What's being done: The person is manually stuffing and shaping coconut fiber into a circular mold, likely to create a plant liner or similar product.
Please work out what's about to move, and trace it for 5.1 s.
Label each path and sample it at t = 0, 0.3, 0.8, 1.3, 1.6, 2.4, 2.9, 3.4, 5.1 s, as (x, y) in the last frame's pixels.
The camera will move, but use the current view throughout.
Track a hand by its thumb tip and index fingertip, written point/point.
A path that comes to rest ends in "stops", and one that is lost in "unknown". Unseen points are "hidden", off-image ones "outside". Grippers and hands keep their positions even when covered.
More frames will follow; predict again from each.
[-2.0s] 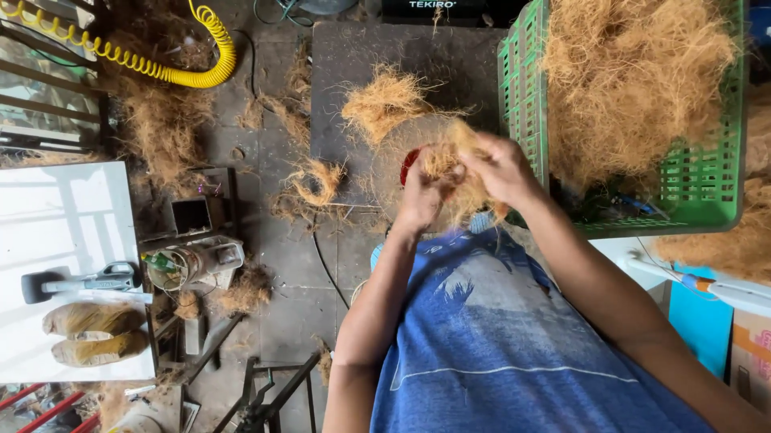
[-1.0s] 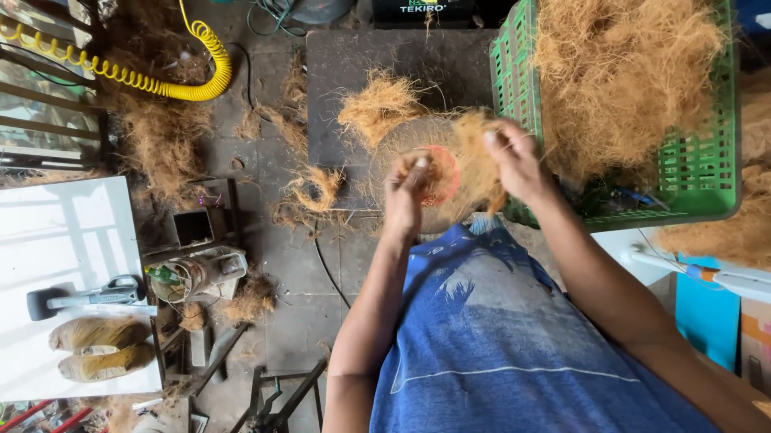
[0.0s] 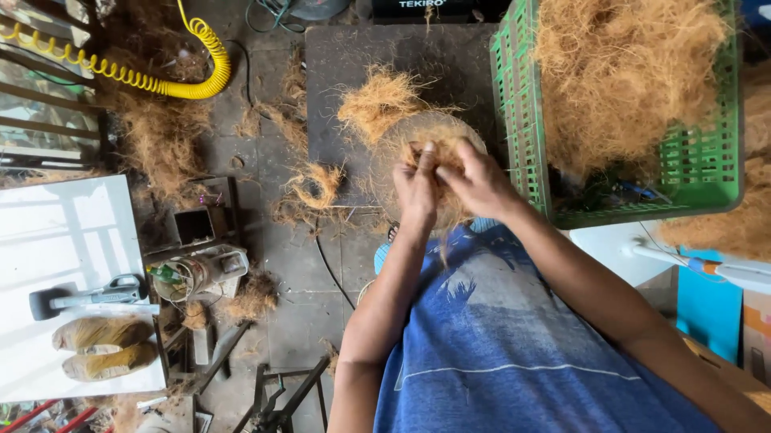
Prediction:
clump of coconut fiber: (441, 162) (459, 163) (475, 146) (489, 126) (459, 154) (447, 177) (432, 172) (431, 168) hidden
left hand: (431, 145)/(435, 161) (372, 157)/(376, 166) (432, 146)/(427, 139) (444, 169)/(437, 153) (426, 165)/(424, 166) (444, 170)/(435, 158) (418, 172)/(403, 160) (411, 192)/(399, 167) (385, 146)/(404, 121)
right hand: (438, 170)/(442, 161) (498, 135)/(498, 143) (497, 128)/(499, 140) (506, 127)/(501, 124) (491, 138)/(493, 137) (460, 162)/(455, 158) (454, 164)/(454, 159) (461, 164)/(456, 150) unknown

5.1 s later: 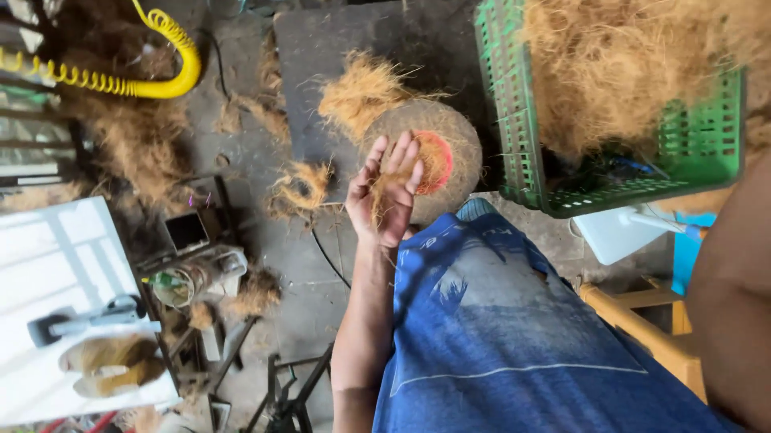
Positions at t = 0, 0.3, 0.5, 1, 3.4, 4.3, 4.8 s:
large clump of coconut fiber: (363, 93) (363, 93) (363, 93) (363, 93) (363, 93) (375, 82) (466, 28)
small tuft of coarse coconut fiber: (385, 192) (386, 199) (403, 193) (408, 175) hidden hidden hidden
left hand: (365, 170)/(383, 142) (365, 178)/(385, 145) (380, 181)/(398, 147) (408, 185)/(405, 167) (286, 200)/(261, 202) (362, 96)/(366, 98) (349, 101)/(310, 94)

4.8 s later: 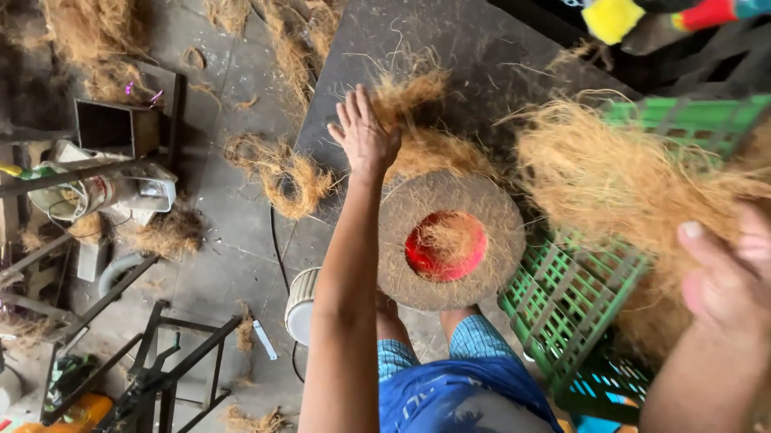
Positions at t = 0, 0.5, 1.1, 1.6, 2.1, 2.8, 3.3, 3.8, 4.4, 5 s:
large clump of coconut fiber: (626, 180) (506, 257) (496, 335) (520, 432) (510, 368) (543, 389) outside (633, 407) (706, 315) outside
left hand: (401, 125)/(356, 87) (486, 264)/(483, 269) (485, 386)/(474, 382) outside/(470, 413) (478, 429)/outside (336, 417)/(330, 418) outside (452, 405)/(438, 393) outside outside
right hand: (688, 226)/(712, 190) (561, 308)/(572, 270) (511, 371)/(530, 324) outside (518, 366)/(514, 347) (563, 351)/(572, 311) (617, 395)/(598, 348) (682, 411)/(682, 363) outside outside

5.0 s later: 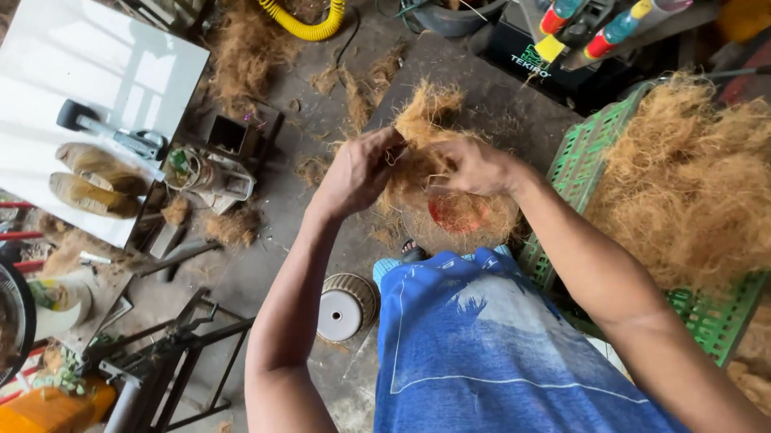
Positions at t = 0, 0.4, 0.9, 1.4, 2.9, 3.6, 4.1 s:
large clump of coconut fiber: (440, 180) (458, 184) (476, 195) (542, 228) (577, 124) (569, 157) (517, 186)
left hand: (401, 164)/(404, 154) (423, 146)/(423, 136) (410, 114)/(408, 123) (343, 90)/(352, 94) (484, 199)/(470, 218) (348, 136)/(335, 118) (466, 158)/(466, 169)
right hand: (419, 208)/(421, 182) (422, 173)/(410, 106) (446, 182)/(442, 178) (519, 205)/(512, 207) (597, 67)/(572, 78) (578, 116)/(574, 112) (515, 150)/(512, 158)

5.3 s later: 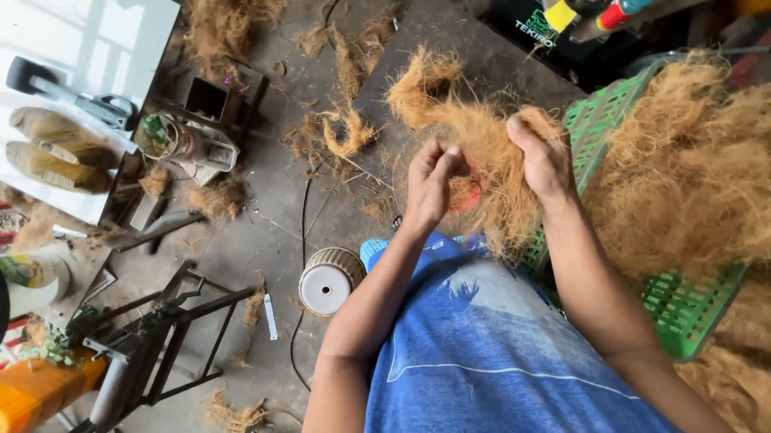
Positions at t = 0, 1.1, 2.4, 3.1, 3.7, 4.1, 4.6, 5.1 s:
large clump of coconut fiber: (500, 168) (513, 157) (476, 157) (485, 148) (486, 162) (515, 151) (490, 148) (476, 156)
left hand: (457, 151)/(464, 159) (481, 181)/(465, 184) (438, 146)/(436, 137) (465, 166)/(454, 155) (438, 165)/(427, 160) (449, 148)/(416, 108) (470, 148)/(473, 136) (444, 155)/(445, 142)
right hand: (510, 129)/(505, 133) (533, 110)/(530, 126) (464, 151)/(470, 147) (476, 168)/(487, 144) (483, 186)/(507, 151) (505, 182)/(533, 158) (457, 183)/(465, 151) (487, 188)/(496, 163)

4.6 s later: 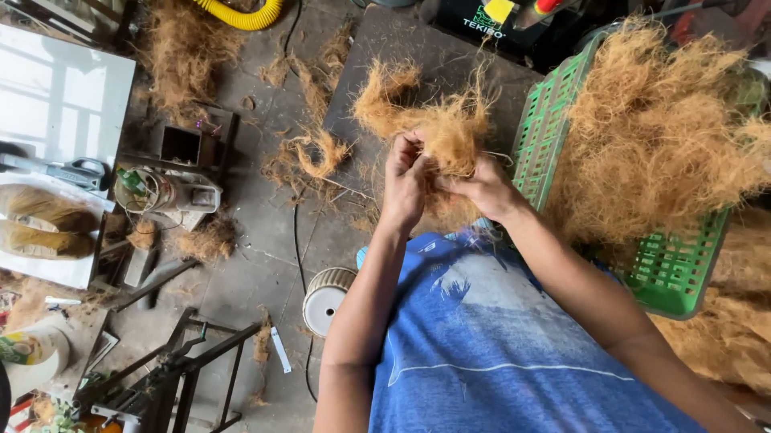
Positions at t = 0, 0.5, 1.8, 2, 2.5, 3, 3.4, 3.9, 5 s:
large clump of coconut fiber: (451, 144) (442, 154) (486, 142) (476, 141) (492, 158) (445, 152) (445, 180) (442, 161) (444, 167)
left hand: (431, 148)/(431, 136) (410, 159)/(409, 147) (375, 148)/(377, 113) (444, 157)/(448, 136) (291, 104)/(293, 107) (444, 153)/(429, 131) (401, 152)/(408, 168) (380, 162)/(396, 154) (408, 175)/(404, 183)
right hand: (427, 183)/(429, 152) (459, 183)/(463, 157) (509, 161)/(507, 161) (502, 163)/(499, 161) (527, 171)/(511, 160) (443, 189)/(446, 142) (464, 177)/(463, 173) (477, 152)/(474, 159) (483, 143)/(482, 142)

